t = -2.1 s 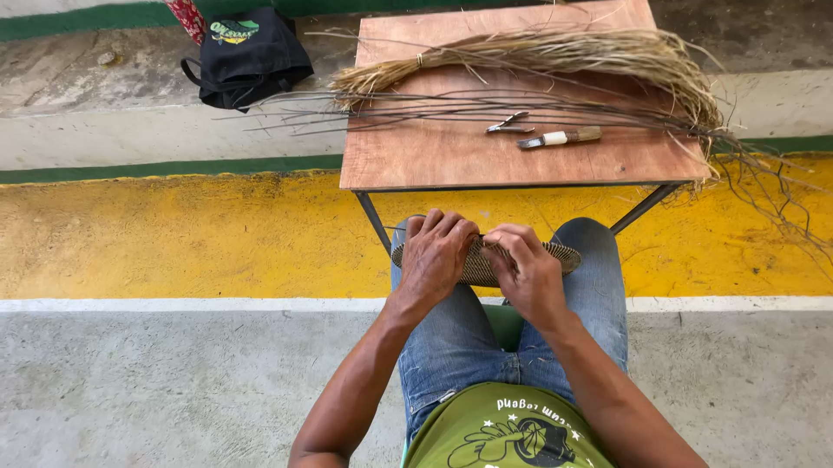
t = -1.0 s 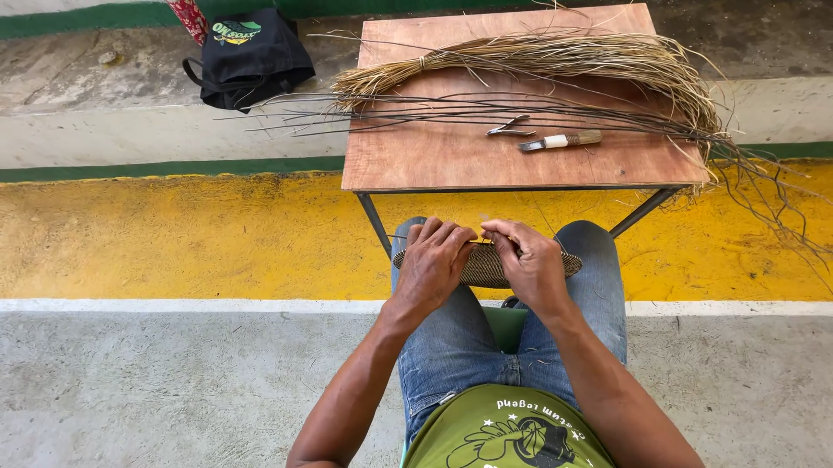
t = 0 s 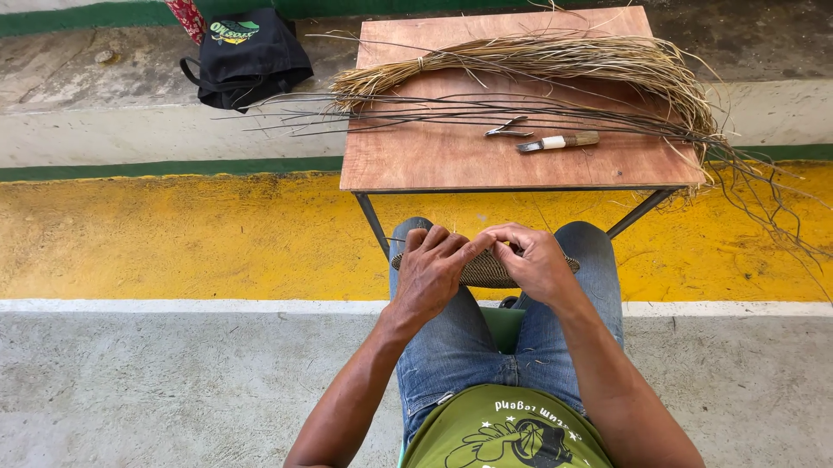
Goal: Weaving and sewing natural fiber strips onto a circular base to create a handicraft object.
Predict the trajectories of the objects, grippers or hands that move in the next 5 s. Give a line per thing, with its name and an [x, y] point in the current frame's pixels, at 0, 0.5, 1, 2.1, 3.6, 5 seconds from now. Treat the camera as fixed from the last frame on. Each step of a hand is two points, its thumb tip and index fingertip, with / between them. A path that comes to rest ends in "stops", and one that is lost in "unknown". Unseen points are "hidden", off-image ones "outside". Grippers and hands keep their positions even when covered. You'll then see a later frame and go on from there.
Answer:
left hand: [467, 257]/[490, 235] [468, 251]/[483, 228] [469, 241]/[469, 233] [479, 247]/[471, 241] [463, 249]/[476, 230] [460, 240]/[451, 217]
right hand: [493, 244]/[481, 238] [481, 253]/[481, 241] [478, 251]/[483, 241] [487, 247]/[485, 226] [471, 254]/[480, 241] [474, 246]/[478, 236]

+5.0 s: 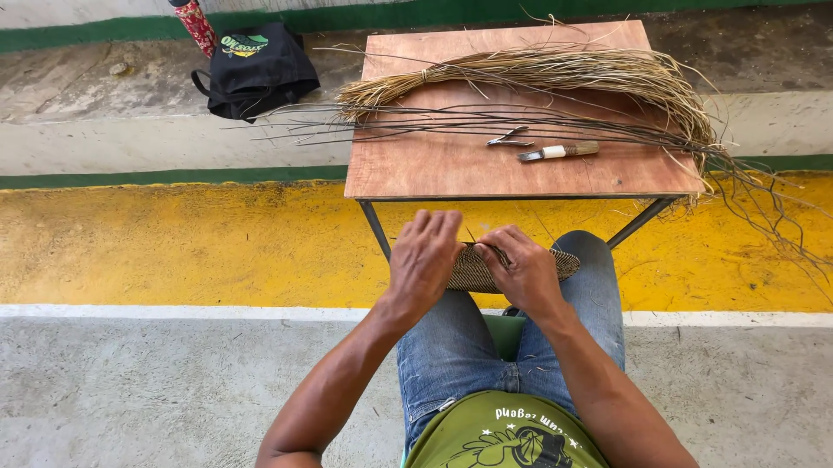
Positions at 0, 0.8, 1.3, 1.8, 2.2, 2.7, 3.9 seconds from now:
oval woven fiber mat: [485, 266] [488, 268] [493, 265] [492, 265] [491, 266] [493, 270] [482, 297]
blue-handled awl: hidden hidden [511, 358] [484, 311] [478, 312] [478, 317] [354, 303]
knife with white-taped wooden handle: [558, 152] [558, 152] [558, 152] [558, 152] [558, 152] [558, 152] [581, 147]
left hand: [462, 244]/[454, 221] [468, 249]/[463, 247] [474, 243]/[476, 238] [474, 254]/[479, 243] [474, 254]/[479, 244] [470, 273]/[480, 257] [371, 262]/[376, 257]
right hand: [476, 250]/[481, 240] [516, 221]/[516, 221] [497, 335]/[489, 327] [479, 291]/[477, 276] [473, 293]/[472, 280] [471, 296]/[469, 285] [577, 159]/[580, 145]

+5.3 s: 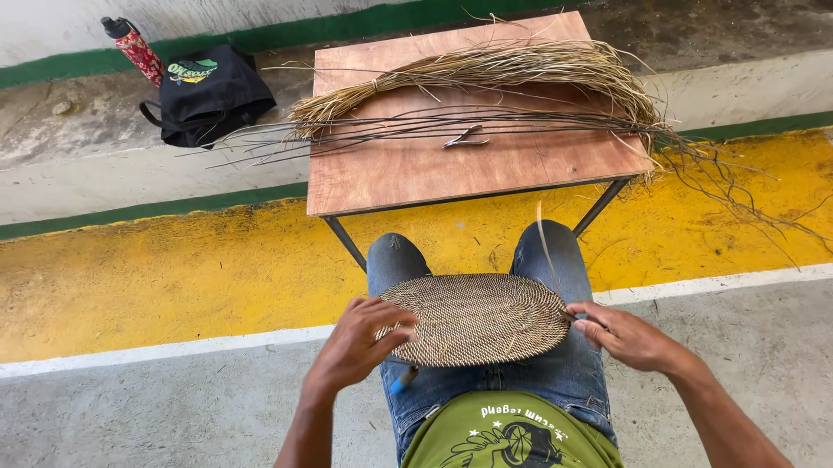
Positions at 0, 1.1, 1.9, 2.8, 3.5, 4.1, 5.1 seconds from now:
knife with white-taped wooden handle: [583, 317] [650, 307] [630, 239] [595, 259] [610, 244] [519, 291] [510, 313]
thin pale fiber strip: [544, 242] [550, 244] [549, 274] [522, 300] [530, 271] [502, 303] [471, 282]
left hand: [411, 338]/[413, 324] [543, 285]/[542, 285] [504, 328]/[520, 338] [466, 270]/[479, 256] [506, 291]/[517, 295] [501, 294]/[507, 306] [472, 222]/[488, 224]
right hand: [576, 325]/[569, 312] [628, 316]/[625, 292] [607, 215]/[605, 227] [577, 233]/[567, 243] [614, 205]/[597, 205] [531, 293]/[520, 283] [479, 314]/[474, 317]

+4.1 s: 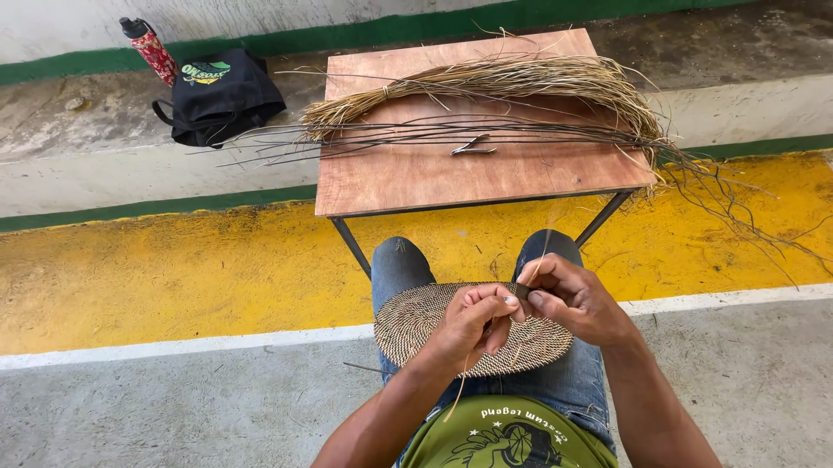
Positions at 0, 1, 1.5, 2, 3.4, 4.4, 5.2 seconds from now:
knife with white-taped wooden handle: [527, 295] [518, 316] [585, 249] [598, 271] [543, 279] [518, 157] [521, 158]
thin pale fiber strip: [510, 306] [480, 285] [529, 268] [525, 288] [503, 295] [457, 307] [537, 264]
left hand: [508, 298]/[514, 310] [482, 225]/[497, 228] [511, 285]/[516, 295] [507, 305]/[509, 301] [513, 293]/[511, 306] [464, 296]/[469, 313] [370, 275]/[373, 270]
right hand: [537, 298]/[527, 288] [486, 318]/[479, 320] [555, 233]/[550, 228] [585, 232]/[571, 240] [538, 286]/[528, 263] [505, 160]/[496, 152] [527, 263]/[520, 262]

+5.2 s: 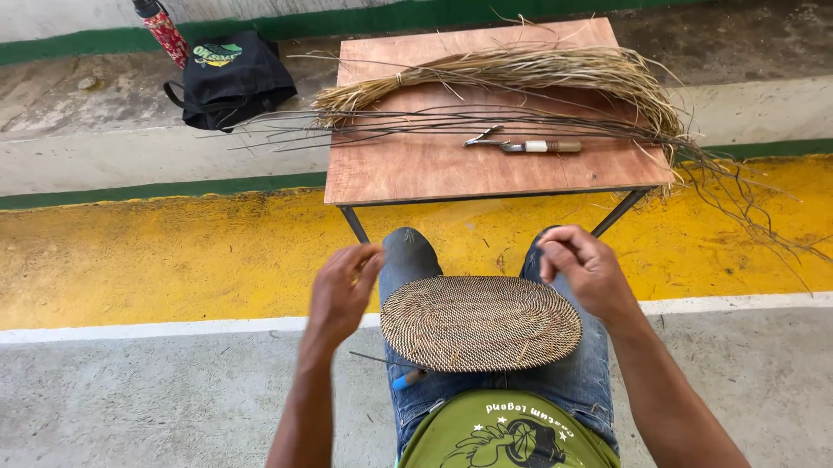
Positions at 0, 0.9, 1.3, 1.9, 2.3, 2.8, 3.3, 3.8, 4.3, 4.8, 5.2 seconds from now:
oval woven fiber mat: [480, 322] [477, 286] [469, 279] stops
blue-handled awl: [413, 377] [437, 335] [466, 312] [471, 333] [513, 325] [510, 324] [519, 324] [519, 286] [520, 292] [526, 293] hidden
thin pale fiber strip: [552, 256] [600, 213] [499, 251] [463, 243] [436, 211] [459, 212] [455, 216] [503, 197] [523, 168] [515, 189] [472, 211]
left hand: [381, 262]/[384, 256] [419, 288]/[419, 283] [442, 267]/[439, 261] [465, 280]/[464, 270] [459, 266]/[457, 261] [479, 269]/[469, 259] [472, 263]/[466, 257] [465, 271]/[466, 262] [463, 272]/[465, 264] [461, 262]/[466, 247] [464, 275]/[436, 271]
right hand: [542, 255]/[535, 253] [571, 249]/[571, 243] [505, 287]/[499, 291] [476, 292]/[469, 294] [502, 282]/[494, 286] [478, 288]/[474, 282] [478, 290]/[474, 284] [485, 246]/[484, 240] [485, 253]/[483, 252] [485, 254]/[477, 253] [482, 278]/[482, 265]

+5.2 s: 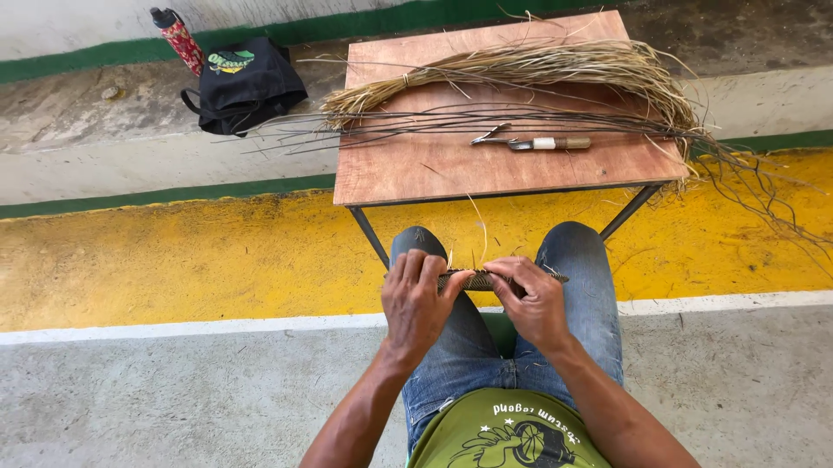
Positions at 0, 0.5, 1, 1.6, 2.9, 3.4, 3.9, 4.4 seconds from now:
thin pale fiber strip: [478, 212] [493, 206] [497, 205] [498, 204] [500, 203] [490, 292] [523, 319] [510, 186]
left hand: [470, 276]/[442, 272] [437, 270]/[440, 258] [449, 249]/[456, 242] [462, 241]/[463, 236] [471, 237]/[469, 234] [470, 239]/[477, 232] [469, 241]/[480, 230] [481, 242]/[477, 232]
right hand: [489, 279]/[489, 265] [489, 275]/[487, 264] [498, 254]/[496, 242] [488, 252]/[491, 238] [470, 271]/[469, 262] [510, 357]/[505, 355] [570, 364]/[569, 360] [552, 224]/[547, 227]

